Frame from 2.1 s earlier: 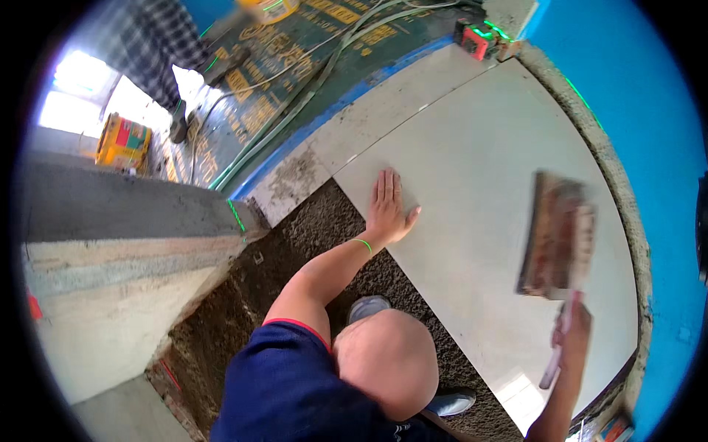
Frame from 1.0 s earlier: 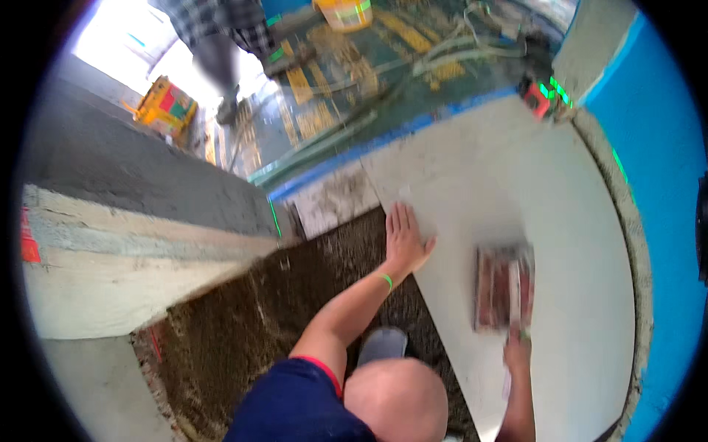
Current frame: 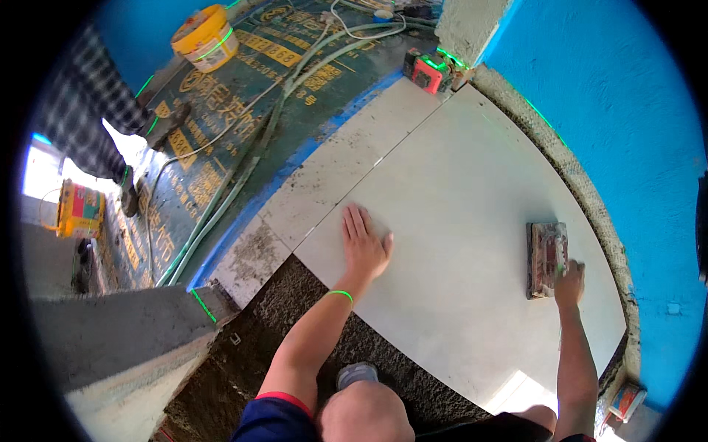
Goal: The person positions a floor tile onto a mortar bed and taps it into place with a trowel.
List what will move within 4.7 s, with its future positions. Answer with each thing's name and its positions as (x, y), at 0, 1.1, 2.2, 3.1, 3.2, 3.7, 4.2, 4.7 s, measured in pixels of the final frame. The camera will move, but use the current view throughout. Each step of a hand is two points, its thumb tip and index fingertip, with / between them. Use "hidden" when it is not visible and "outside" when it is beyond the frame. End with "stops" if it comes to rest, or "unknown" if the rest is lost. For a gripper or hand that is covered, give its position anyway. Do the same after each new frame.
red-grey tapping trowel with white handle: (547, 260) (519, 174) (519, 174) (549, 254) (549, 254) (554, 244) (554, 244) (555, 258)
blue-based height gauge with upright ruler: (383, 15) (383, 15) hidden (472, 122) (475, 121) (474, 116) (477, 163) (608, 341)
left hand: (390, 237)/(362, 212) (391, 244)/(360, 223) (376, 16)/(362, 7) (490, 154)/(481, 136) (489, 157)/(486, 140) (464, 182)/(462, 179) (472, 244)/(465, 236) (561, 263)/(563, 242)
right hand: (563, 267)/(570, 264) (411, 143)/(406, 121) (413, 133)/(406, 117) (553, 277)/(560, 267) (552, 283)/(558, 275) (496, 161)/(499, 150) (470, 183)/(475, 177) (599, 343)/(599, 348)

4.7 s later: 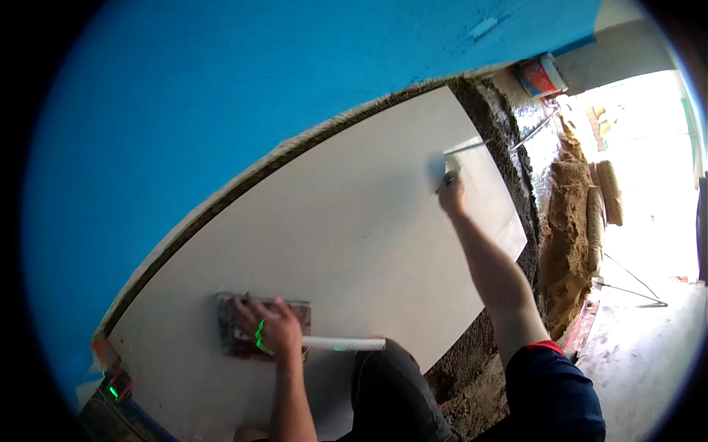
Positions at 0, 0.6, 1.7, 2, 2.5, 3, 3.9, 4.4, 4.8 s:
red-grey tapping trowel with white handle: (263, 327) (264, 326) (440, 284) (496, 132) (451, 245) (469, 156) (460, 218) (476, 242) (570, 152)
blue-based height gauge with upright ruler: (445, 167) (456, 129) stops
left hand: (273, 301)/(246, 296) (266, 310)/(241, 303) (324, 280)/(291, 276) (324, 281)/(291, 276) (330, 289)/(300, 278) (329, 289)/(303, 275) (333, 287)/(307, 272) (331, 284)/(307, 269) (326, 286)/(304, 270)
right hand: (439, 177)/(446, 176) (443, 137)/(456, 131) (458, 306)/(457, 323) (540, 184)/(521, 203) (468, 261)/(463, 283) (482, 183)/(483, 186) (488, 233)/(489, 254) (488, 257)/(477, 276) (584, 179)/(566, 191)

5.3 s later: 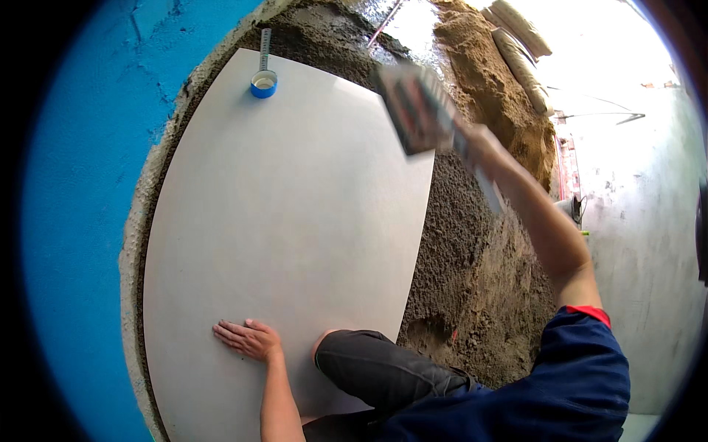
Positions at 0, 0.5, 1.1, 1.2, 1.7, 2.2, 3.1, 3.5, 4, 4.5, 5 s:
red-grey tapping trowel with white handle: (417, 107) (400, 196) (315, 182) (311, 178) (254, 166) (227, 14) (255, 253) (357, 297) (483, 342) (316, 257) (260, 183)
right hand: (458, 117)/(456, 144) (430, 204)/(430, 229) (342, 191)/(361, 214) (349, 174)/(367, 200) (280, 166)/(295, 170) (269, 111)/(277, 125) (300, 253)/(312, 246) (385, 312)/(380, 297) (557, 356)/(524, 345) (365, 257)/(373, 253) (296, 173)/(312, 181)

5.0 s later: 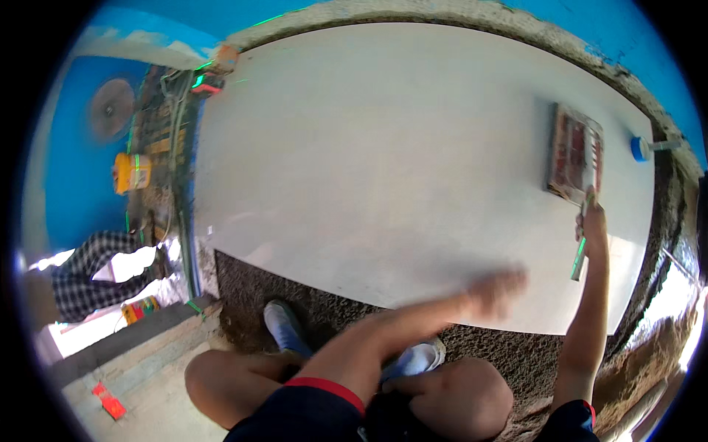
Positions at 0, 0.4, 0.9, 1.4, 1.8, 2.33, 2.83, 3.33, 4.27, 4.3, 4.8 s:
red-grey tapping trowel with white handle: (576, 155) (556, 239) (669, 277) (539, 194) (486, 271) (546, 208) (537, 221) (492, 214) (387, 201) (377, 194) (350, 201)
left hand: (511, 316)/(527, 282) (390, 210)/(377, 184) (347, 224)/(330, 197) (353, 226)/(334, 198) (368, 255)/(351, 218) (458, 327)/(463, 287) (237, 233)/(228, 236) (268, 231)/(245, 226) stops
right hand: (591, 192)/(583, 209) (568, 283)/(556, 294) (649, 285)/(622, 284) (565, 303)/(549, 322) (503, 314)/(498, 331) (564, 254)/(551, 276) (559, 263)/(548, 280) (592, 264)/(579, 273) (424, 223)/(438, 244) (415, 219)/(432, 242) (376, 217)/(403, 232)

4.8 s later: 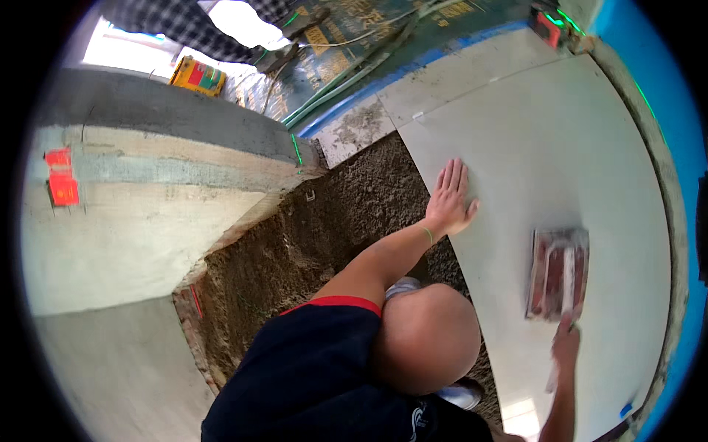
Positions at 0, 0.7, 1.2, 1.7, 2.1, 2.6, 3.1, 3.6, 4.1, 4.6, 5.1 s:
red-grey tapping trowel with white handle: (559, 275) (552, 287) hidden (689, 260) (626, 199) (646, 398) (623, 309) (644, 380) hidden (594, 346) hidden
left hand: (474, 199)/(462, 164) (474, 200)/(460, 166) (572, 233)/(567, 195) unknown
right hand: (566, 312)/(560, 334) (555, 332)/(548, 346) (660, 372)/(652, 366) (682, 334)/(666, 339) (631, 229)/(619, 249) outside/(603, 440) (614, 338)/(596, 347) (625, 395)/(612, 390) unknown

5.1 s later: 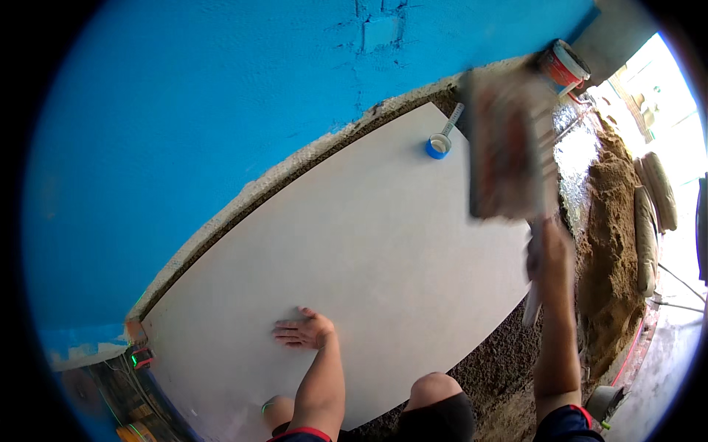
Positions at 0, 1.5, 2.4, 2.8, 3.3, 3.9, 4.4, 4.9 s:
red-grey tapping trowel with white handle: (509, 144) (462, 177) (553, 210) (535, 225) (457, 282) (444, 141) (431, 78) (403, 152)
right hand: (547, 216)/(533, 237) (504, 218)/(496, 246) (541, 265)/(525, 279) (556, 263)/(540, 286) (469, 309)/(463, 331) (462, 192)/(457, 206) (480, 138)/(466, 167) (445, 177)/(443, 212)

